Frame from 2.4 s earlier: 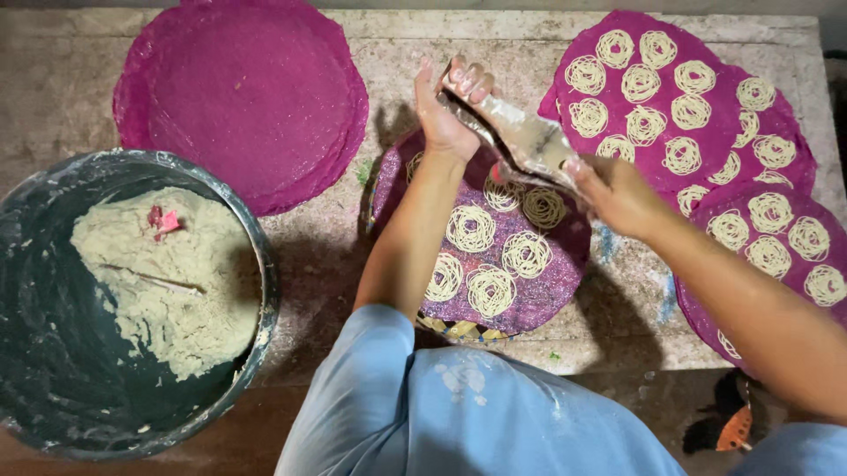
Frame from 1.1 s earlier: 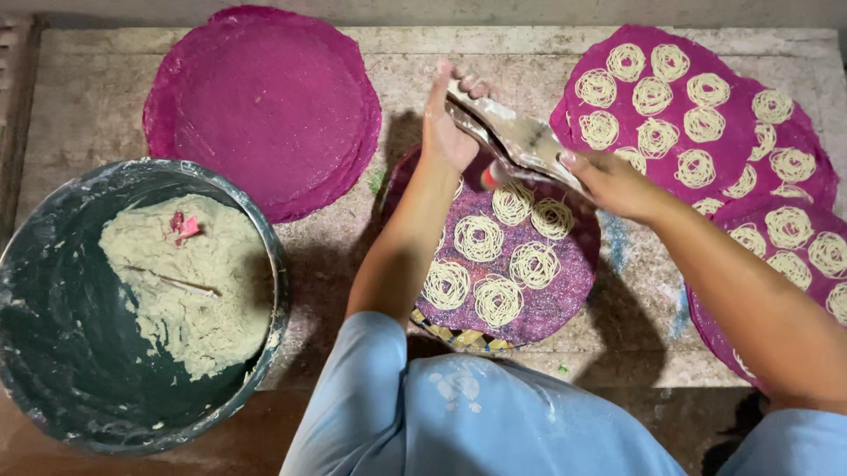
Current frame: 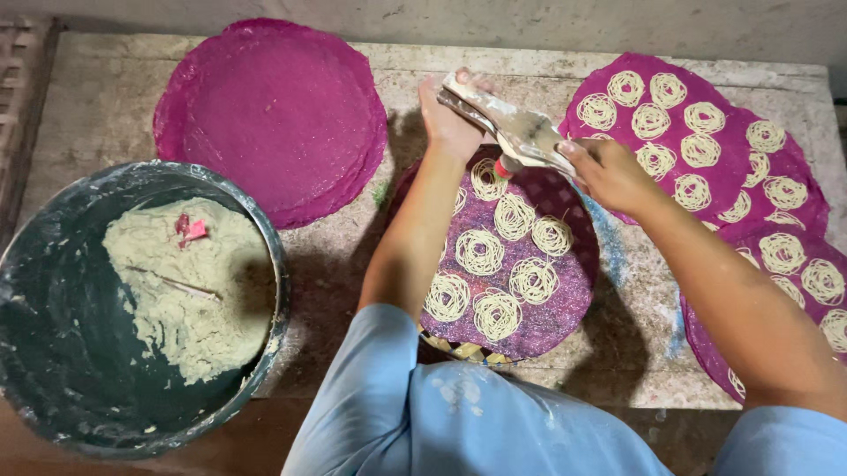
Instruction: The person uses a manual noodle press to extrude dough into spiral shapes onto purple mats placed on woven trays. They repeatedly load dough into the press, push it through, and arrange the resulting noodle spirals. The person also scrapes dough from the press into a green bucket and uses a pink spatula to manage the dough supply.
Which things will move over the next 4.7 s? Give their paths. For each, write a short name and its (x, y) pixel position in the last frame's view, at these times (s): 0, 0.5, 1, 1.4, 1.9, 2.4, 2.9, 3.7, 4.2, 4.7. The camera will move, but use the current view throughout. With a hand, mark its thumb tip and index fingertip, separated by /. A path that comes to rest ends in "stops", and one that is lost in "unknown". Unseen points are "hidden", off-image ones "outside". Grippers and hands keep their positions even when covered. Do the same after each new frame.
wooden noodle press: (519, 134) (544, 118) (688, 242) (757, 341) (756, 373) (794, 390) (787, 376) (609, 345) outside (75, 392)
round purple mesh mat: (270, 123) (270, 123) (270, 123) (277, 129) (277, 130) (277, 129) (459, 232) (495, 264) (485, 250) (485, 250)
round purple mesh mat: hidden hidden hidden hidden hidden (329, 127) (369, 153) (398, 127) stops
left hand: (433, 63)/(464, 73) (490, 111)/(496, 113) (371, 142)/(343, 117) (345, 150)/(326, 131) (332, 174)/(316, 174) (356, 134)/(340, 142) (555, 276)/(548, 266) (496, 387)/(502, 325) outside outside/(44, 417)
right hand: (564, 148)/(571, 168) (582, 138)/(570, 154) (687, 288)/(659, 282) (758, 393)/(713, 369) (750, 430)/(694, 399) (780, 448)/(726, 411) (790, 433)/(738, 393) (621, 425)/(620, 399) outside (261, 321)/(257, 308)

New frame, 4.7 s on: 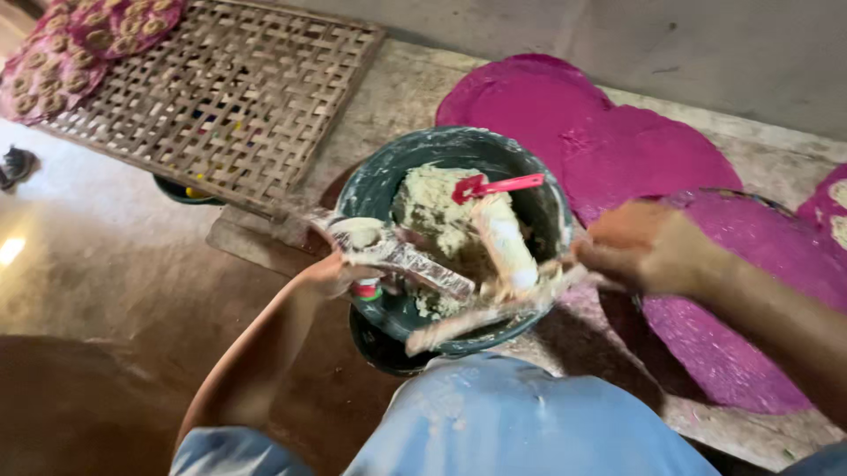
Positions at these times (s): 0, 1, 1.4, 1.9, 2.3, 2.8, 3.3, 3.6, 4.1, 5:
wooden noodle press: (437, 271) (377, 237) (406, 239) (416, 199) (436, 209) (363, 233) (365, 235) (360, 228) (434, 255) (401, 197)
wooden dough spatula: (487, 221) (505, 179) (478, 165) (489, 224) (484, 238) (478, 254) (473, 267) (493, 263) (439, 273) (458, 232)
left hand: (374, 289)/(408, 282) (380, 283)/(383, 267) (399, 284)/(407, 265) (442, 239)/(442, 228) (466, 262)/(462, 240) (400, 266)/(373, 232) (397, 255)/(341, 221) (387, 246)/(340, 204) (447, 282)/(437, 238) (419, 214)/(391, 170)
right hand: (588, 266)/(576, 257) (557, 188)/(545, 188) (542, 179)/(524, 155) (498, 232)/(494, 210) (507, 231)/(499, 215) (524, 243)/(495, 227) (504, 281)/(478, 268) (542, 264)/(524, 256) (487, 280)/(477, 272) (485, 260)/(478, 238)

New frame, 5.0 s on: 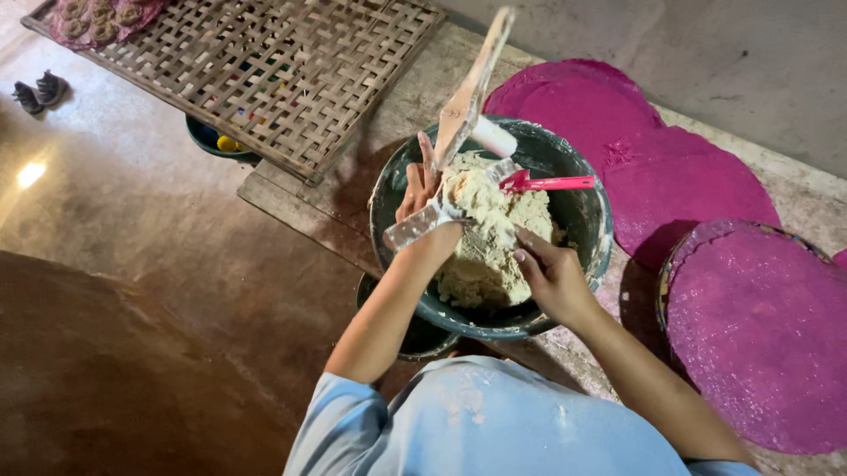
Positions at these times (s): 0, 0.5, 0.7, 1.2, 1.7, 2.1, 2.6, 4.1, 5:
wooden noodle press: (450, 178) (485, 213) (462, 216) (461, 212) (455, 206) (443, 198) (451, 173) (829, 437) outside
wooden dough spatula: (500, 222) (495, 232) (500, 246) (499, 240) (507, 232) (511, 228) (523, 213) (544, 267) (544, 267)
left hand: (464, 198)/(445, 150) (489, 246)/(490, 203) (471, 257)/(472, 212) (468, 230)/(474, 205) (466, 234)/(460, 188) (460, 220)/(453, 173) (467, 197)/(457, 151) (762, 437)/(795, 400) (668, 350)/(665, 310)
right hand: (521, 254)/(516, 232) (530, 248)/(529, 241) (562, 258)/(553, 246) (567, 248)/(564, 245) (571, 245)/(569, 244) (563, 247)/(554, 233) (542, 248)/(534, 227) outside outside

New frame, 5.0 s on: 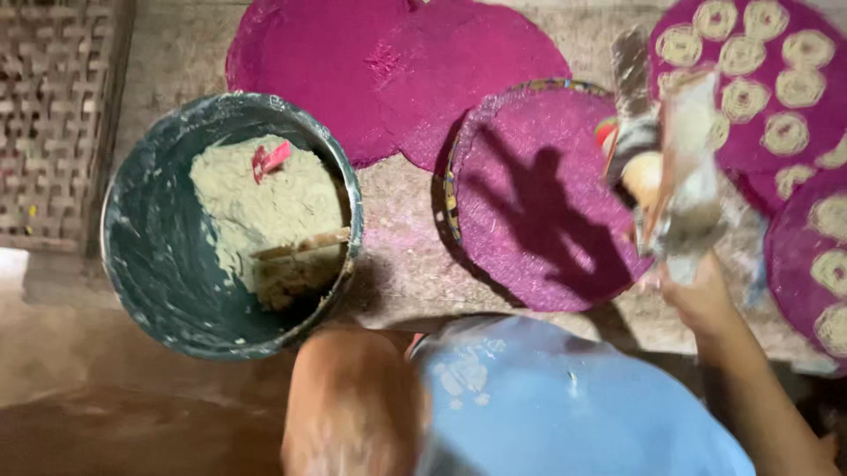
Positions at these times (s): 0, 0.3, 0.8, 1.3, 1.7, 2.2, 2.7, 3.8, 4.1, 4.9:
wooden noodle press: (664, 172) (682, 150) (721, 186) (582, 233) (595, 218) (562, 212) (567, 201) (559, 185) (556, 146) (533, 138)
left hand: (418, 290)/(416, 244) (391, 270)/(388, 233) (391, 254)/(387, 209) (449, 106)/(530, 63) (466, 164)/(498, 120) (438, 140)/(458, 131) (437, 119)/(464, 116) (437, 143)/(475, 106) (443, 93)/(465, 61) (426, 67)/(445, 64)
right hand: (648, 279)/(662, 224) (624, 255)/(641, 238) (662, 281)/(672, 253) (647, 297)/(636, 285) (696, 264)/(680, 269) (641, 237)/(633, 264) (642, 230)/(625, 261) (646, 222)/(607, 233) (629, 173)/(613, 218) (594, 156)/(596, 197)

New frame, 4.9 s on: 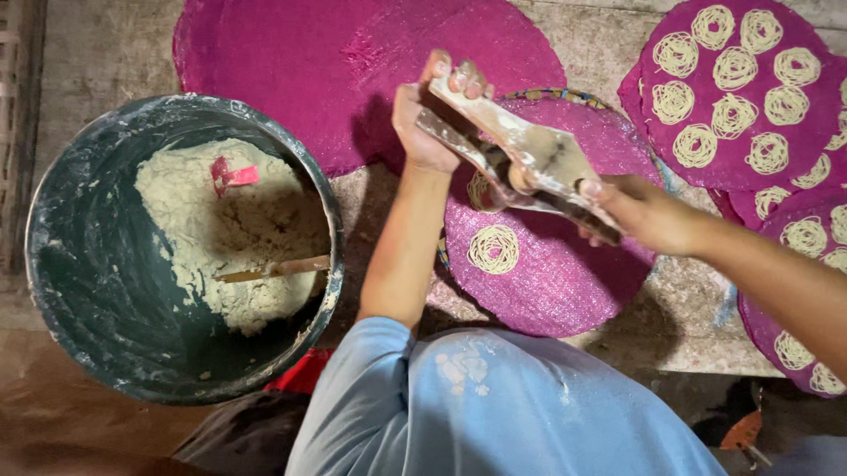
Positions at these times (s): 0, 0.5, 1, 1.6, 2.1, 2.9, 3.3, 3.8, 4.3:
wooden noodle press: (529, 159) (545, 144) (583, 125) (709, 196) (652, 203) (519, 169) (519, 152) (522, 140) (536, 130)
left hand: (417, 76)/(438, 75) (467, 89)/(500, 98) (468, 172)/(465, 126) (453, 208)/(421, 168) (449, 222)/(434, 179) (420, 92)/(439, 100) (420, 73)/(440, 86) (427, 66)/(479, 77) (462, 169)/(456, 135)
right hand: (591, 181)/(587, 217) (615, 173)/(586, 187) (643, 166)/(601, 178) (736, 281)/(663, 227) (693, 272)/(642, 243) (578, 198)/(572, 228) (577, 184)/(570, 207) (583, 172)/(575, 157) (594, 166)/(583, 172)

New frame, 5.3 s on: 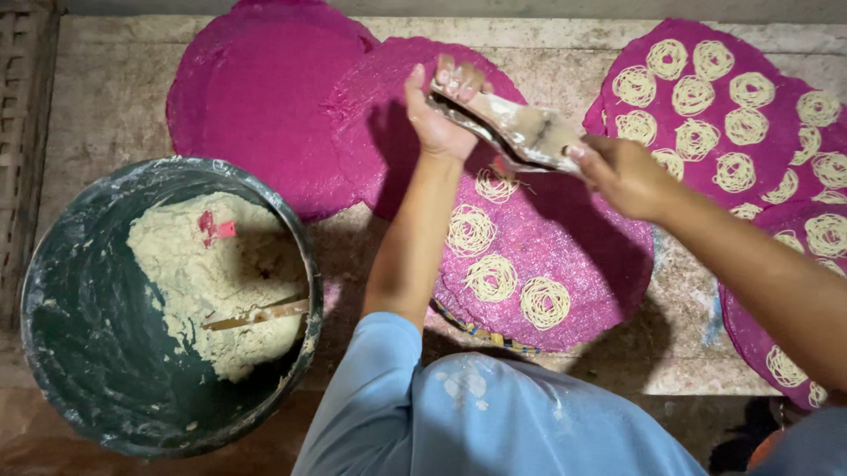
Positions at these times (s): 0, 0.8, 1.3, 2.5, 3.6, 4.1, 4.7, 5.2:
wooden noodle press: (519, 132) (533, 114) (621, 131) (654, 263) outside (139, 376) (38, 322) (22, 317)
wooden dough spatula: (257, 316) (257, 316) (257, 316) (257, 316) (257, 316) (257, 316) (211, 268) hidden
round purple mesh mat: (540, 238) (540, 238) (530, 232) stops
round woven tray: (535, 241) (535, 241) (524, 236) (517, 234) stops
left hand: (413, 58)/(439, 82) (469, 95)/(491, 118) (472, 180)/(474, 149) (99, 330)/(77, 304) outside/(184, 457) (86, 439)/(156, 395) (83, 326)/(47, 312) (71, 322)/(38, 308)
right hand: (577, 151)/(579, 150) (579, 129)/(580, 135) (667, 181)/(618, 196) (681, 329)/(628, 315) outside/(221, 472) (233, 274)/(212, 274) (255, 268)/(245, 252) (217, 301)/(225, 294)

